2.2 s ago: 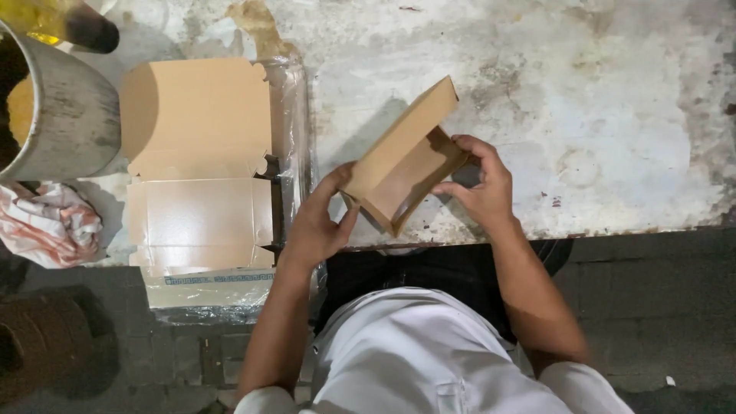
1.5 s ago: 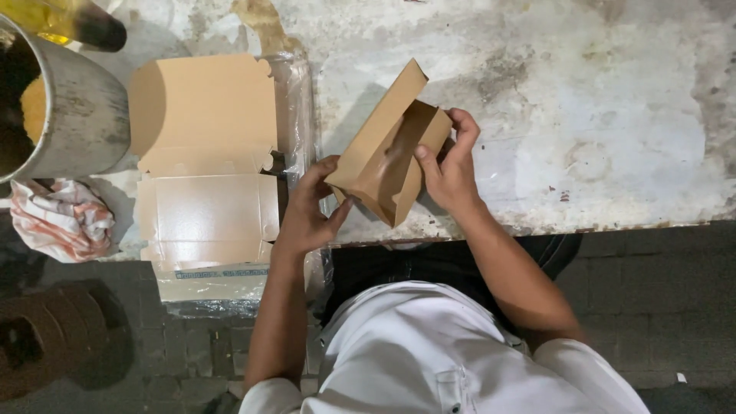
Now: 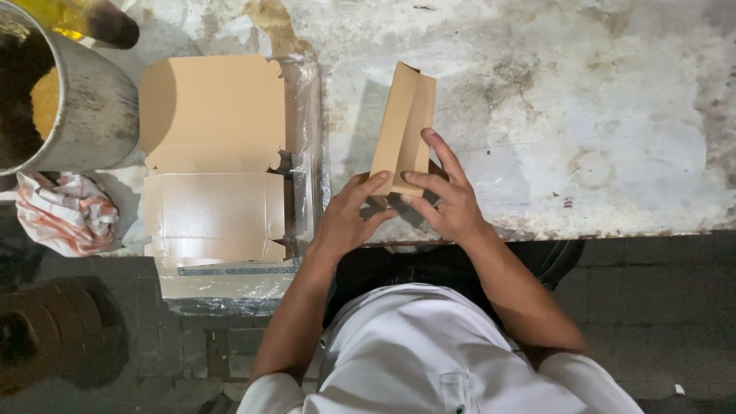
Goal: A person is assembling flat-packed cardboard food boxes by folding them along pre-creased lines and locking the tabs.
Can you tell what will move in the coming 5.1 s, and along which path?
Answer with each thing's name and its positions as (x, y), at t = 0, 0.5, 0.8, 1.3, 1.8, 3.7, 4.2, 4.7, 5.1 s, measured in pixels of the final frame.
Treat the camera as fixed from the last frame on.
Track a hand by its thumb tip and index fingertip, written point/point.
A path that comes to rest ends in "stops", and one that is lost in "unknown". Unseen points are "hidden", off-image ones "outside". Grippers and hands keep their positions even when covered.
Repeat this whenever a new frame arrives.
folded brown cardboard food box: (404, 132) (401, 133) (399, 136) (390, 130) (424, 114) hidden hidden hidden hidden
brown die-cut cardboard box blank: (214, 162) (214, 162) (214, 162) (214, 162) (214, 162) (214, 162) (213, 189) (208, 184) (274, 130)
left hand: (392, 211)/(385, 173) (403, 199)/(388, 149) (414, 201)/(405, 153) (358, 168)/(382, 168) (414, 150)/(438, 139) outside (286, 186)/(263, 161) (258, 184)/(257, 175) (316, 188)/(316, 175)
right hand: (404, 193)/(403, 173) (411, 206)/(425, 142) (414, 221)/(415, 149) (569, 194)/(651, 164) (506, 103)/(503, 71) (409, 117)/(404, 119) (406, 116)/(399, 111) (409, 112)/(402, 106) (442, 77)/(417, 83)

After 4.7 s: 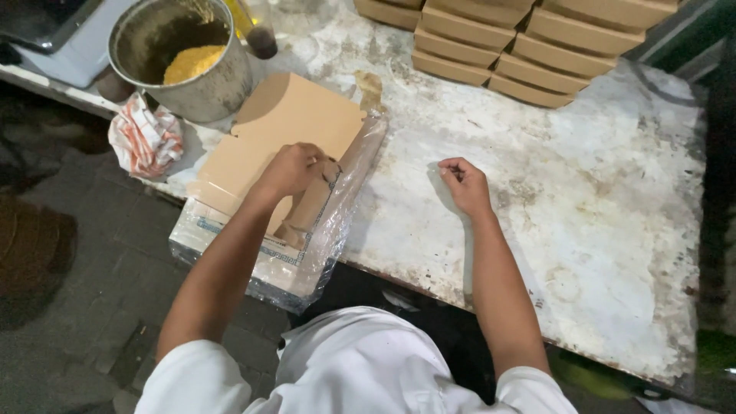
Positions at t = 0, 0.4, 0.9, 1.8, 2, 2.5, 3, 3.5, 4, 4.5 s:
brown die-cut cardboard box blank: (276, 155) (360, 131) (476, 177) (481, 191) (481, 193) (486, 199) (490, 193) (490, 192) (486, 195) (487, 206)
left hand: (320, 165)/(321, 160) (374, 172)/(379, 163) (416, 155)/(425, 154) (421, 197)/(425, 174) (419, 196)/(427, 171) (427, 203)/(437, 185) (444, 206)/(456, 200) (443, 219)/(445, 215) (435, 240)/(443, 220) (440, 237)/(438, 230)
right hand: (444, 171)/(441, 165) (477, 156)/(458, 153) (518, 171)/(509, 170) (548, 224)/(564, 219) (522, 257)/(553, 254) (538, 259)/(561, 254) (537, 270)/(555, 262) (534, 259)/(548, 254) (539, 262)/(568, 261) (542, 274)/(558, 265)

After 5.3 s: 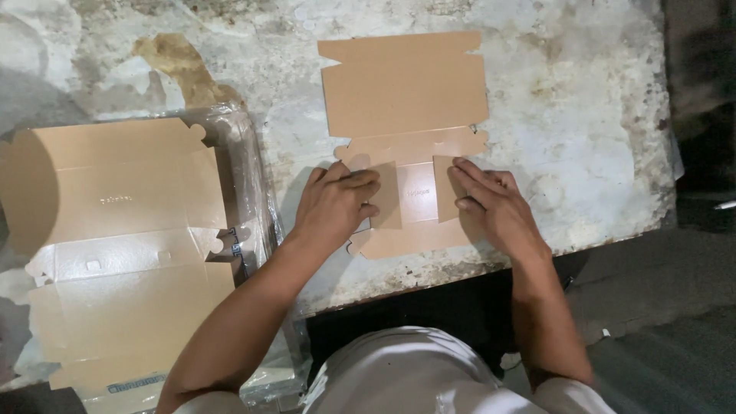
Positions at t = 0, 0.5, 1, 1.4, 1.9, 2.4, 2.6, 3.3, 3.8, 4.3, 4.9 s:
brown die-cut cardboard box blank: (409, 144) (407, 150) (409, 145) (404, 144) (397, 139) (393, 147) (398, 152) (394, 167) (395, 179) stops
left hand: (378, 205)/(377, 190) (370, 194)/(368, 195) (339, 155)/(342, 134) (345, 157)/(353, 139) (347, 160)/(363, 154) (347, 154)/(356, 154) (327, 141)/(316, 124) (329, 138)/(324, 118) (333, 145)/(338, 133) (331, 150)/(330, 122) (334, 153)/(333, 119)
right hand: (458, 200)/(455, 170) (456, 205)/(472, 155) (455, 191)/(501, 141) (444, 198)/(476, 137) (436, 208)/(452, 126) (437, 206)/(450, 137) (462, 183)/(487, 136) (476, 153)/(493, 128) (445, 142)/(451, 98) (426, 151)/(419, 100) (433, 152)/(429, 112)

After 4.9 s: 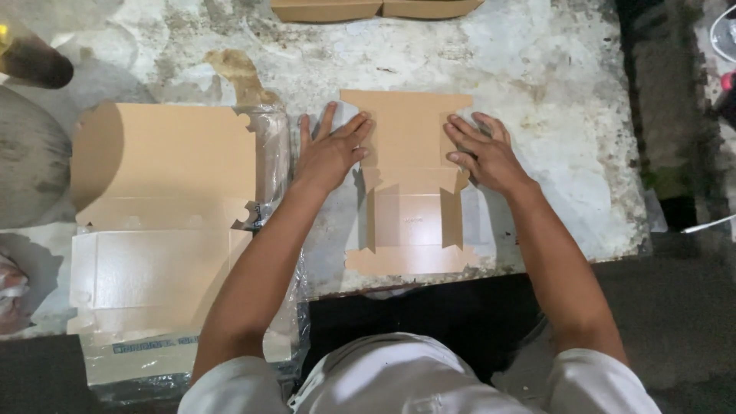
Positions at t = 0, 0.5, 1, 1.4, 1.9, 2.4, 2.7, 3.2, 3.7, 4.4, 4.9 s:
brown die-cut cardboard box blank: (412, 182) (407, 189) (404, 194) (401, 198) (400, 196) (397, 197) (400, 191) (398, 165) (433, 132) (450, 130) (453, 115)
left hand: (367, 147)/(368, 122) (367, 154)/(366, 127) (365, 136)/(334, 91) (356, 154)/(351, 101) (361, 157)/(352, 109) (363, 146)/(352, 103) (354, 125)/(335, 114) (344, 128)/(341, 139) (362, 176)/(351, 150) (366, 161)/(366, 152) (384, 199)/(387, 193)
right hand: (450, 158)/(448, 125) (449, 164)/(449, 138) (447, 139)/(480, 105) (442, 145)/(467, 106) (442, 147)/(454, 106) (438, 136)/(448, 102) (500, 113)/(510, 101) (467, 194)/(477, 160) (440, 244)/(461, 211) (449, 223)/(471, 206) (469, 209)/(486, 196)

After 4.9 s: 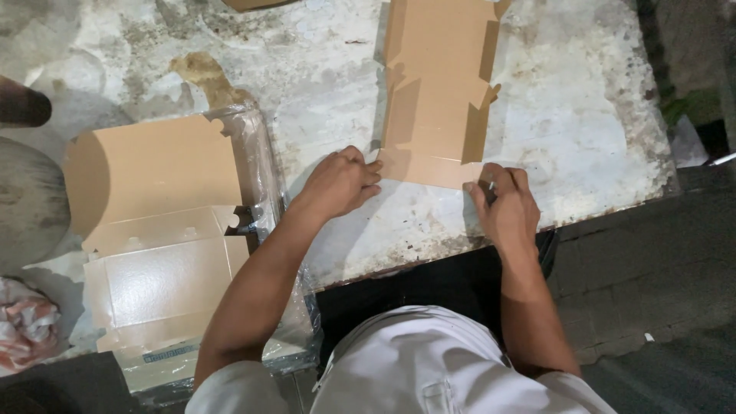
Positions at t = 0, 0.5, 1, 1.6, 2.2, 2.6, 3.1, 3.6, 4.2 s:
brown die-cut cardboard box blank: (437, 86) (433, 84) (433, 87) (439, 92) (437, 93) (440, 113) (440, 117) stops
left hand: (376, 191)/(379, 183) (375, 202)/(386, 190) (377, 198)/(386, 189) (376, 198)/(387, 188) (379, 194)/(380, 173) (393, 198)/(390, 178) (380, 205)/(378, 189) (378, 208)/(386, 184) (397, 167)/(383, 174)
right hand: (470, 186)/(487, 169) (472, 188)/(490, 173) (485, 181)/(498, 169) (449, 220)/(459, 184) (465, 210)/(477, 182) (469, 209)/(482, 187) (472, 217)/(477, 193) (475, 206)/(481, 192) (482, 168)/(491, 175)

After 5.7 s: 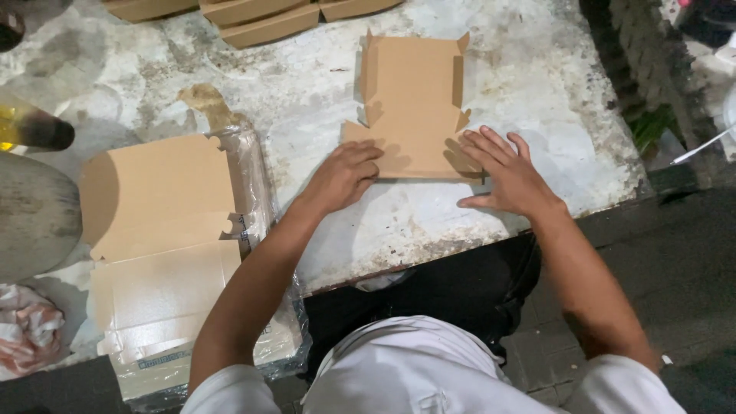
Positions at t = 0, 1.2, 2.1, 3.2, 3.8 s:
brown die-cut cardboard box blank: (414, 115) (400, 139) (389, 129) (390, 151) (382, 182)
left hand: (375, 179)/(374, 177) (359, 179)/(340, 197) (355, 170)/(340, 170) (346, 199)/(337, 201) (342, 243)/(348, 233)
right hand: (458, 207)/(460, 146) (452, 181)/(444, 150) (435, 160)/(441, 116) (447, 198)/(472, 139) (446, 192)/(427, 187)

